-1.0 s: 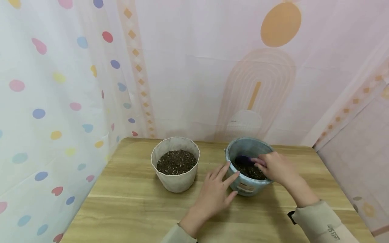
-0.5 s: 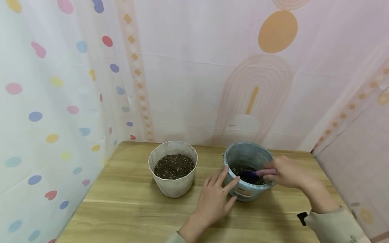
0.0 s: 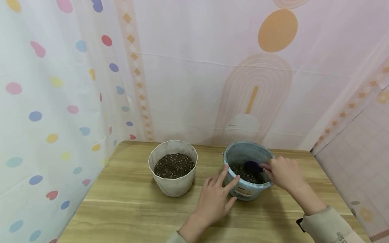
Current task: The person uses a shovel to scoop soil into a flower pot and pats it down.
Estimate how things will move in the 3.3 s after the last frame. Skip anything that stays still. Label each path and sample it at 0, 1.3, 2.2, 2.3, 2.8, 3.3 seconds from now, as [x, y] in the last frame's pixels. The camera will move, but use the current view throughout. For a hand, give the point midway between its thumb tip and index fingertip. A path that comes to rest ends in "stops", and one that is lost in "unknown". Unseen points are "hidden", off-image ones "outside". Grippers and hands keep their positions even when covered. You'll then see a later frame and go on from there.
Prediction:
purple shovel with pink handle: [260, 168] [258, 175] [259, 169] [261, 167] [264, 164] [257, 157]
left hand: [230, 185] [231, 187] [231, 176] [232, 176] [232, 176] [224, 175]
right hand: [258, 168] [252, 173] [259, 165] [260, 164] [265, 162] [257, 154]

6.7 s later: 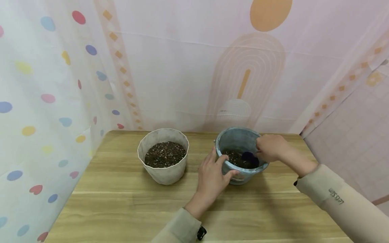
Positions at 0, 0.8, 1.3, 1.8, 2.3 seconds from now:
purple shovel with pink handle: [255, 157] [251, 157] [256, 151] [261, 151] [253, 141]
left hand: [224, 165] [224, 165] [222, 167] [221, 168] [191, 167]
right hand: [250, 154] [247, 153] [254, 147] [261, 149] [253, 139]

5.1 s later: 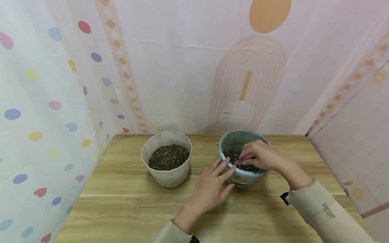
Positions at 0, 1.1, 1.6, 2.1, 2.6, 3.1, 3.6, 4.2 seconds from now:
purple shovel with pink handle: [239, 161] [258, 153] [257, 155] [251, 164] [250, 164] [252, 162] [255, 156] [259, 149]
left hand: [226, 174] [226, 166] stops
right hand: [232, 161] [256, 153] [256, 155] [245, 163] [245, 164] [249, 159] [253, 154] [258, 146]

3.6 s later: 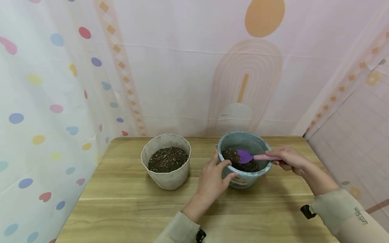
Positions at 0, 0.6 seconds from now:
purple shovel with pink handle: [253, 157] [257, 150]
right hand: [251, 155] [256, 148]

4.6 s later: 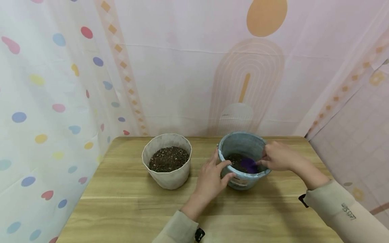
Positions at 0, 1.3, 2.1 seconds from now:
purple shovel with pink handle: [255, 165] [254, 158] [256, 151]
right hand: [254, 164] [253, 156] [258, 152]

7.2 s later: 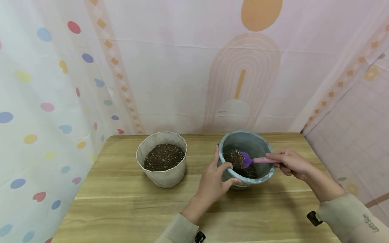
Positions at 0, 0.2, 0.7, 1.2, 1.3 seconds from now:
purple shovel with pink handle: [253, 160] [255, 158] [256, 156] [252, 149] [249, 148]
left hand: [227, 175] [224, 173] [220, 170] [200, 164] [195, 164]
right hand: [255, 160] [257, 158] [256, 155] [259, 151] [252, 148]

